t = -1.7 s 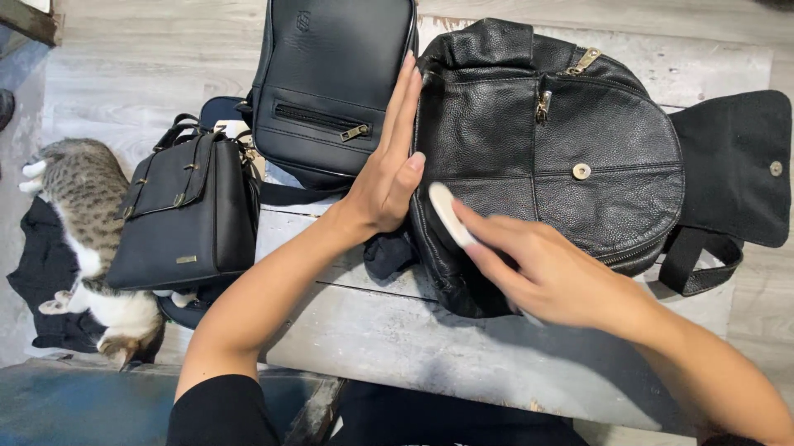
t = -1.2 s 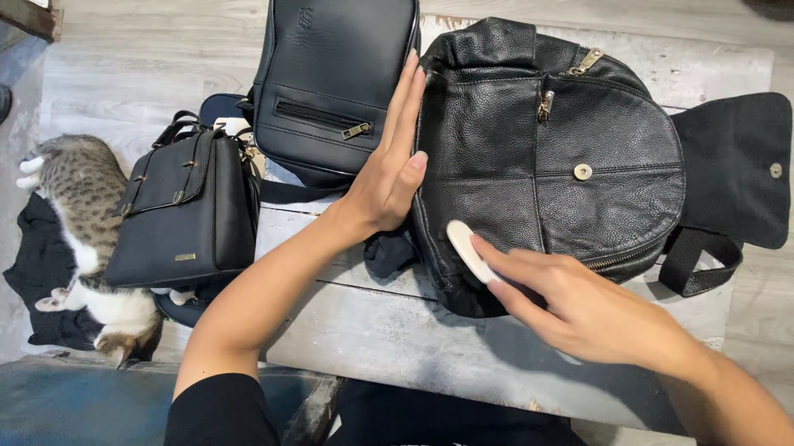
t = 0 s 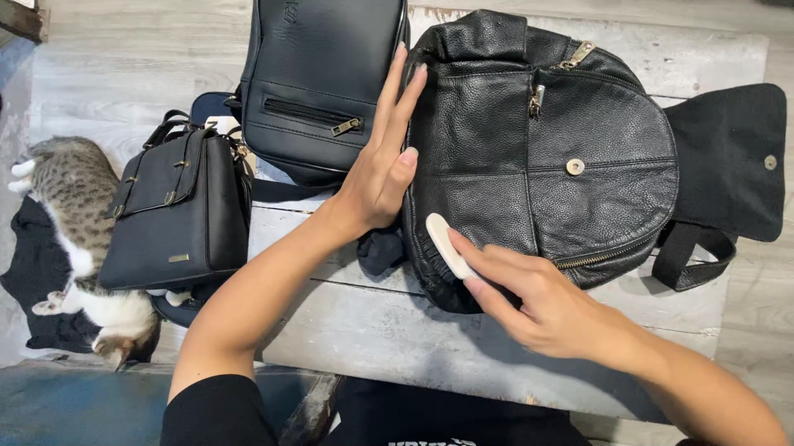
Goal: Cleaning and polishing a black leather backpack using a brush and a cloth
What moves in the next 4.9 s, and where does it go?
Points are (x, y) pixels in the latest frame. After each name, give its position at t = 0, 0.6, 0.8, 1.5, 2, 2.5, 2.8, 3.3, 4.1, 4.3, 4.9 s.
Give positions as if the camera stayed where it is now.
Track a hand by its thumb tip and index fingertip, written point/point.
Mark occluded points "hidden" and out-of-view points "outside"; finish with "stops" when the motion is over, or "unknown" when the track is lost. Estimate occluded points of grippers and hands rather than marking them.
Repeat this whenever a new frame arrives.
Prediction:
white brush with black bristles: (458, 258) (480, 279) (468, 257) (458, 238) (444, 145) (474, 262) (442, 211) (444, 222) (467, 278) (456, 256) (457, 225)
right hand: (475, 285)/(450, 229) (500, 315)/(466, 258) (478, 288)/(462, 231) (464, 262)/(440, 206) (442, 166)/(440, 109) (480, 284)/(450, 232) (444, 225)/(430, 168) (450, 240)/(434, 189) (485, 310)/(446, 250) (469, 281)/(439, 221) (462, 251)/(452, 194)

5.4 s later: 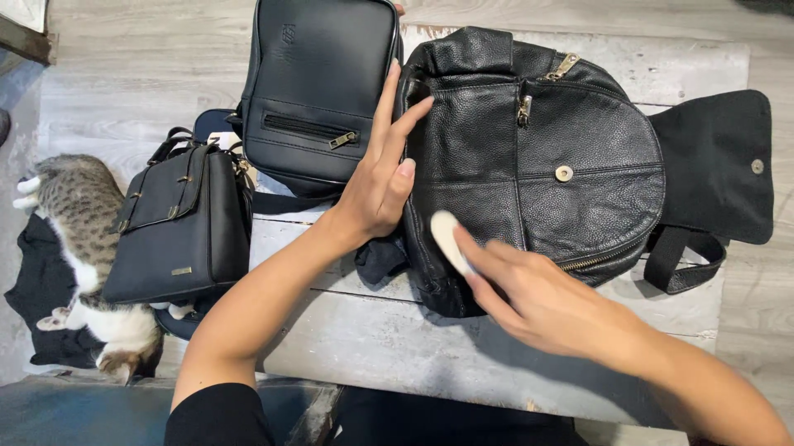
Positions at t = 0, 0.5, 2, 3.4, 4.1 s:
black pebbled leather backpack: (530, 173) (536, 176) (554, 128) (545, 128) (543, 129)
white brush with black bristles: (462, 256) (542, 167) (478, 215) (462, 231) (464, 231)
left hand: (407, 163)/(430, 101) (445, 264)/(437, 222) (434, 229)/(438, 183) (426, 204)/(443, 147) (429, 229)/(446, 151)
right hand: (468, 282)/(447, 225) (545, 176)/(543, 126) (490, 242)/(481, 190) (468, 257)/(459, 198) (471, 257)/(461, 202)

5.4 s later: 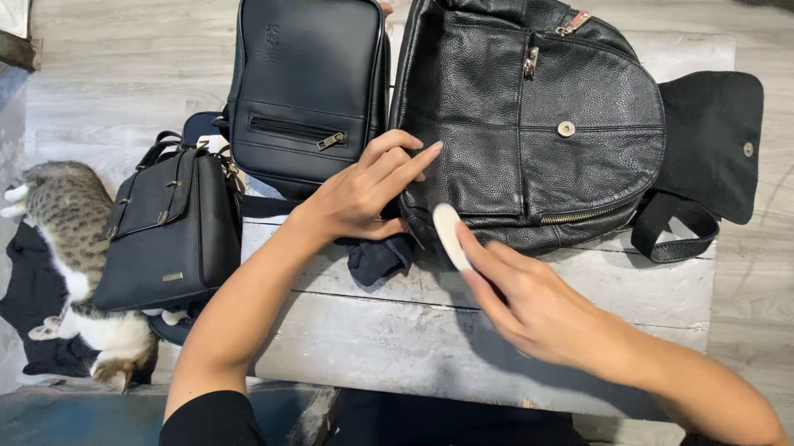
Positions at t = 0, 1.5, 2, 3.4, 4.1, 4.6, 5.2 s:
white brush with black bristles: (460, 253) (447, 232) (489, 281) (466, 321) (482, 345) stops
dark cloth: (378, 259) (378, 259) (378, 259) (391, 244) (493, 277) (533, 196) (486, 60)
left hand: (415, 232)/(433, 149) (420, 223)/(432, 148) (420, 237)/(430, 197) (378, 271)/(382, 207) (468, 307)/(477, 252) (444, 177)/(443, 151) (403, 156)/(414, 78)
right hand: (469, 282)/(452, 224) (454, 256)/(446, 195) (514, 303)/(471, 258) (490, 335)/(493, 312) (485, 322)/(479, 223) (550, 185)/(550, 180) (465, 72)/(486, 31)

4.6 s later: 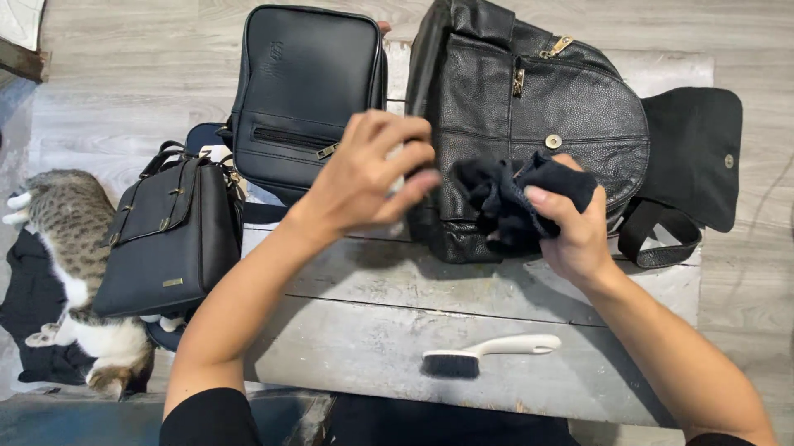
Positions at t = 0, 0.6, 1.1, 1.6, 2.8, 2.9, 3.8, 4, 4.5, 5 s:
black pebbled leather backpack: (524, 139) (503, 139) (487, 139) stops
dark cloth: (519, 198) (474, 72) (419, 84) (414, 41) (409, 154) (409, 181) (414, 230) (408, 243) (415, 166) (426, 41)
left hand: (435, 180)/(435, 157) (395, 160)/(407, 88) (379, 162)/(377, 76) (383, 160)/(374, 78) (378, 153)/(383, 78) (375, 157)/(385, 81) (380, 160)/(387, 82) (380, 160)/(392, 83) (387, 155)/(387, 80) (383, 155)/(380, 81)
right hand: (536, 189)/(536, 185) (454, 84)/(473, 47) (420, 107)/(415, 84) (420, 54)/(410, 33) (408, 169)/(405, 150) (403, 196)/(399, 184) (408, 250)/(413, 229) (405, 272)/(412, 260) (413, 180)/(410, 161) (423, 50)/(419, 33)

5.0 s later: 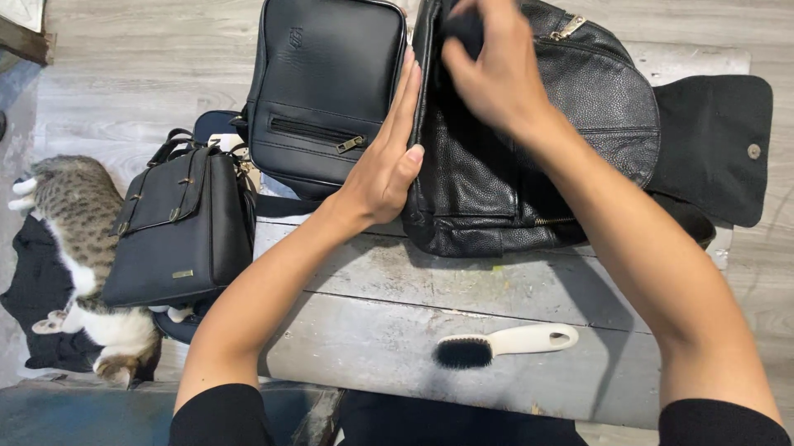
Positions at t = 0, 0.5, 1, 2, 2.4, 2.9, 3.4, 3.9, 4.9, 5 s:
black pebbled leather backpack: (527, 130) (532, 131) (524, 134) (527, 134) (529, 132) (531, 133) (531, 133) (534, 134) (550, 133) (549, 133)
dark cloth: (463, 30) (463, 116) (444, 134) (430, 204) (439, 201) (446, 209) (439, 239) (464, 292) (374, 298) (374, 298)
left hand: (417, 151)/(415, 72) (417, 149)/(413, 72) (408, 153)/(409, 66) (411, 143)/(414, 69) (415, 143)/(446, 121) (415, 143)/(435, 132) (414, 143)/(435, 133) (422, 147)/(440, 130) (458, 212)/(482, 131) (470, 237)/(479, 126)
right hand: (457, 40)/(455, 21) (452, 126)/(447, 105) (437, 162)/(431, 144) (435, 234)/(451, 242) (448, 235)/(448, 214) (448, 247)/(451, 225) (432, 262)/(453, 275) (492, 351)/(478, 321) (506, 392)/(509, 339) (503, 367)/(509, 338)

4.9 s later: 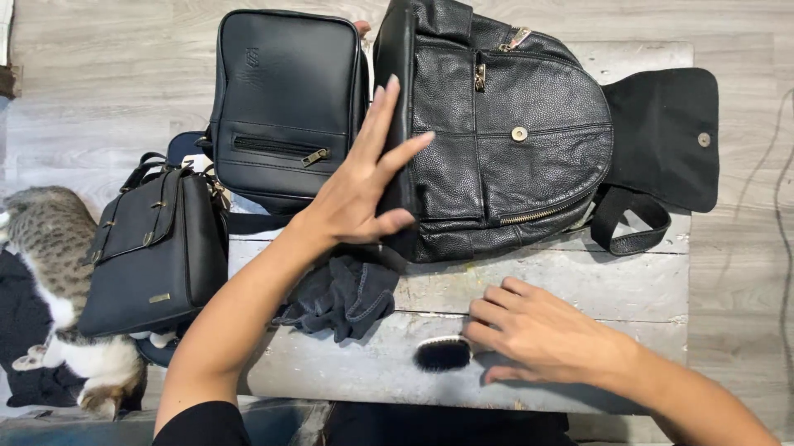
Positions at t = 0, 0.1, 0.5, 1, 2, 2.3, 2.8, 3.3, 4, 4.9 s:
black pebbled leather backpack: (493, 134) (493, 134) (491, 134) (492, 135) (494, 172) (492, 170) (488, 171) (487, 173) (485, 169) (479, 172)
white brush with black bristles: (462, 351) (461, 351) (459, 347) (630, 160) (602, 136) (577, 122) (451, 114) (466, 93) (464, 93) (468, 142)
left hand: (413, 217)/(430, 137) (429, 240)/(426, 132) (414, 269)/(447, 152) (418, 275)/(456, 164) (439, 256)/(457, 172) (435, 260)/(459, 177) (436, 259)/(457, 177) (431, 259)/(439, 205) (431, 242)/(438, 182) (432, 245)/(435, 180)
right hand: (483, 389)/(481, 336) (478, 365)/(481, 336) (473, 355)/(483, 340) (583, 179)/(608, 151) (572, 176)/(625, 164) (546, 141)/(562, 99) (443, 126)/(435, 83) (445, 104)/(453, 51) (453, 109)/(458, 58) (461, 187)/(458, 154)

